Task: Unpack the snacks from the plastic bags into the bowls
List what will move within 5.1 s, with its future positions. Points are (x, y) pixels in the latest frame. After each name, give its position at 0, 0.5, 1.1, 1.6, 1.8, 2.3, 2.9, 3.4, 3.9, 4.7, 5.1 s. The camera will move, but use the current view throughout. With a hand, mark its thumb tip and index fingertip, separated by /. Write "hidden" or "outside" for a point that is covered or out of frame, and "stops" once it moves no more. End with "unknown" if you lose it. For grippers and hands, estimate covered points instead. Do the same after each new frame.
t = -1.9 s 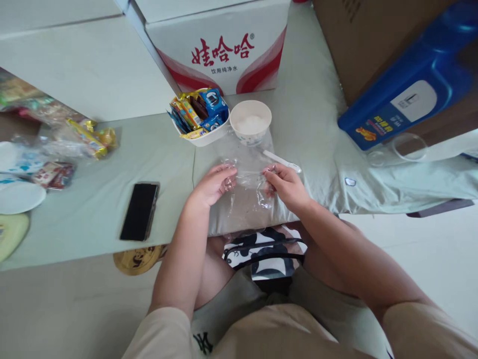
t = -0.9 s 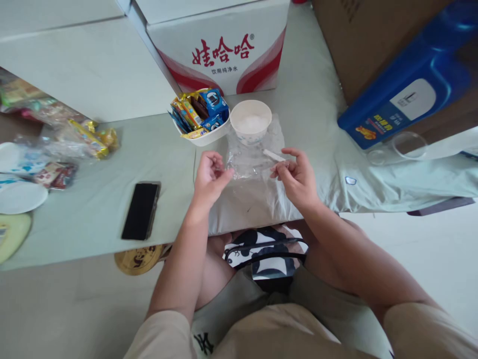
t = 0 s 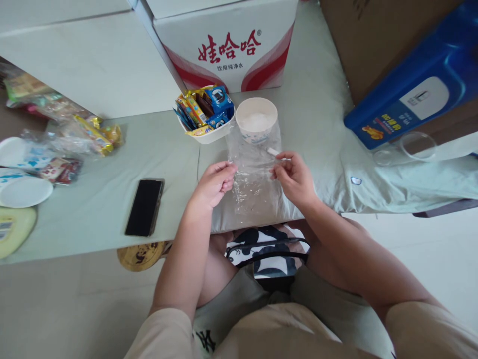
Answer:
empty clear plastic bag: (255, 174) (254, 169) (254, 169) (253, 169) (253, 169) (252, 170) (253, 170) (255, 172) (259, 177) (258, 185) (258, 176)
left hand: (243, 168)/(231, 171) (239, 161)/(228, 168) (234, 156)/(228, 167) (235, 161)/(228, 170) (233, 162)/(228, 171) (232, 154)/(224, 166) (231, 156)/(226, 165) (241, 175)/(224, 160) (248, 164)/(233, 146) (241, 170)/(241, 173) (251, 173)/(245, 169)
right hand: (274, 168)/(275, 160) (274, 168)/(274, 163) (274, 168)/(275, 164) (273, 169)/(273, 166) (271, 170)/(272, 167) (273, 170)/(273, 167) (273, 170)/(273, 167) (276, 165)/(278, 163) (279, 161)/(282, 158) (275, 168)/(276, 174) (264, 171)/(271, 180)

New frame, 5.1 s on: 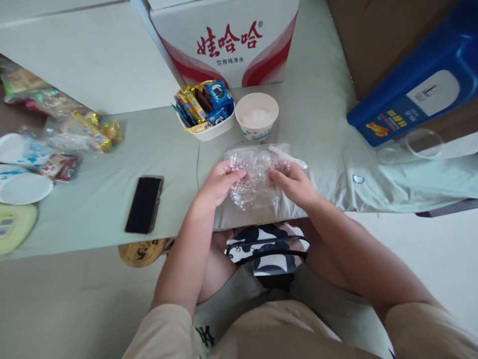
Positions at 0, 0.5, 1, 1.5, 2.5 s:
empty clear plastic bag: (257, 175) (254, 171) (262, 155) (260, 161) hidden
white paper bowl with blue print: (257, 117) (257, 117) (257, 117) (257, 117) (277, 104)
left hand: (250, 171)/(244, 167) (232, 146)/(235, 164) (260, 162)/(256, 150) (263, 161)/(259, 160) (273, 125)/(275, 125)
right hand: (263, 169)/(270, 178) (283, 158)/(282, 171) (263, 165)/(272, 165) (265, 160)/(265, 157) (299, 133)/(295, 136)

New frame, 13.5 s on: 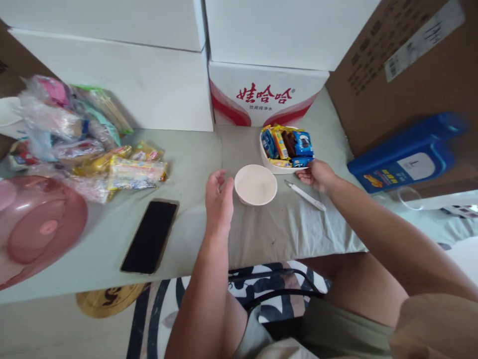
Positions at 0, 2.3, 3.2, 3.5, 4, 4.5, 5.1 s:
pink translucent bowl: (34, 227) (62, 124) (288, 144) stops
clear plastic bag for yellow snacks: (137, 173) (137, 173) (137, 173) (137, 173) (158, 177) (287, 200) (283, 193)

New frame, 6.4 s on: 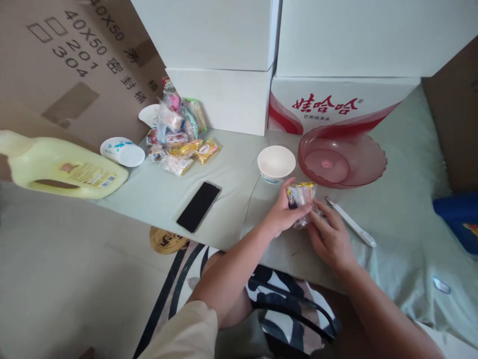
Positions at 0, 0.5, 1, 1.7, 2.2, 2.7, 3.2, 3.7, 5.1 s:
clear plastic bag for yellow snacks: (301, 200) (299, 194) (298, 190) (322, 221) (317, 221) (303, 213) (297, 217) (281, 210) (289, 226)
bunch of yellow snack bars: (301, 195) (298, 191) (297, 189) (337, 227) (328, 230) (314, 219) (307, 225) (287, 236) (326, 163)
white-handled knife: (352, 222) (361, 211) (344, 223) (372, 229) stops
left hand: (317, 209)/(296, 179) (306, 204)/(290, 172) (308, 201)/(288, 175) (272, 195)/(276, 185) (304, 200)/(304, 205) (291, 189)/(289, 192) (303, 183)/(302, 194) (272, 176)/(263, 183) (282, 187)/(273, 194)
right hand: (313, 224)/(305, 210) (359, 223)/(352, 227) (352, 231)/(344, 233) (388, 237)/(380, 221) (337, 234)/(329, 224) (322, 258)/(316, 257) (310, 235)/(309, 207) (298, 233)/(291, 229) (328, 168)/(328, 154)

